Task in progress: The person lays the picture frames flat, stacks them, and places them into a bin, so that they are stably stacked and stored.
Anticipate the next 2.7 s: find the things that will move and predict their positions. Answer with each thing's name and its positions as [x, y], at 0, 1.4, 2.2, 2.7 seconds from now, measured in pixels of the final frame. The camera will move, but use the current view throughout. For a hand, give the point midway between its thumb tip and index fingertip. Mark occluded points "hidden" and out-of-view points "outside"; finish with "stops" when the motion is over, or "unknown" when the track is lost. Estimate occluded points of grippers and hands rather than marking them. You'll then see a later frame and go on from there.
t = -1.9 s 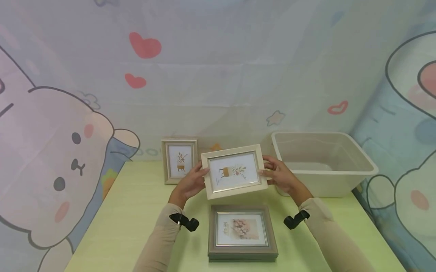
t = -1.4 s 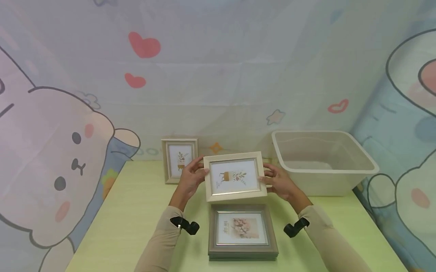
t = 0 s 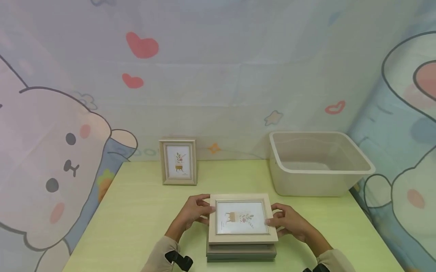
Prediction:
cream picture frame with thin metallic inner trim: [242, 218] [241, 228] stops
left hand: [212, 198] [212, 206] [211, 206] [195, 201]
right hand: [263, 210] [263, 217] [262, 215] [259, 198]

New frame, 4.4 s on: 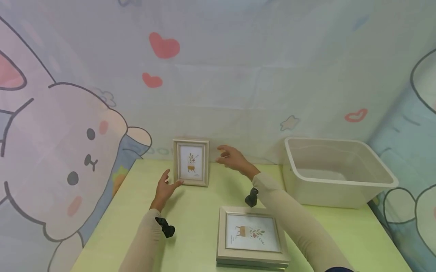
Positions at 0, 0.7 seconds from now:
right hand: [215, 153] [204, 146]

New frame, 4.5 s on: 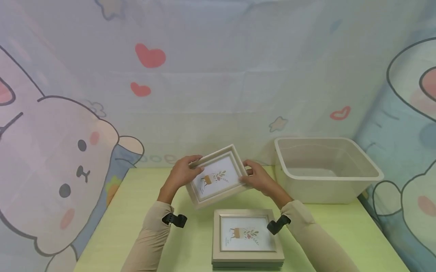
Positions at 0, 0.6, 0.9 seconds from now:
right hand: [236, 171] [243, 175] [244, 176]

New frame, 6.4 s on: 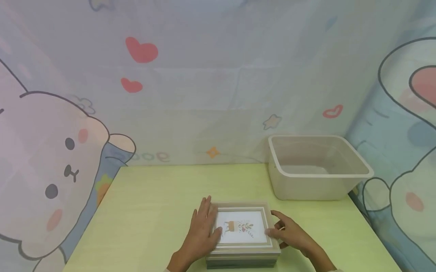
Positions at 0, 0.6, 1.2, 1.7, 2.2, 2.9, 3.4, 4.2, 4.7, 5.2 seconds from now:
white plastic bin: [318, 166] [318, 166] [318, 166] [318, 166] [316, 166] [298, 168] [284, 168] [252, 169] [236, 169] [230, 169]
left hand: [218, 210] [228, 223] stops
right hand: [265, 215] [271, 208] [320, 154] [330, 153] [334, 158] [313, 161] [299, 162] [267, 166] [253, 165] unknown

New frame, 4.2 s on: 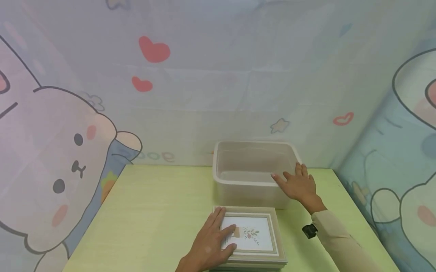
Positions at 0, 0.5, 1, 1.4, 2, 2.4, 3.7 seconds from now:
white plastic bin: [259, 173] [242, 173] [236, 172] stops
left hand: [233, 229] [232, 229] [232, 229] [232, 229] [231, 228] [229, 221] [214, 214]
right hand: [274, 170] [259, 168] unknown

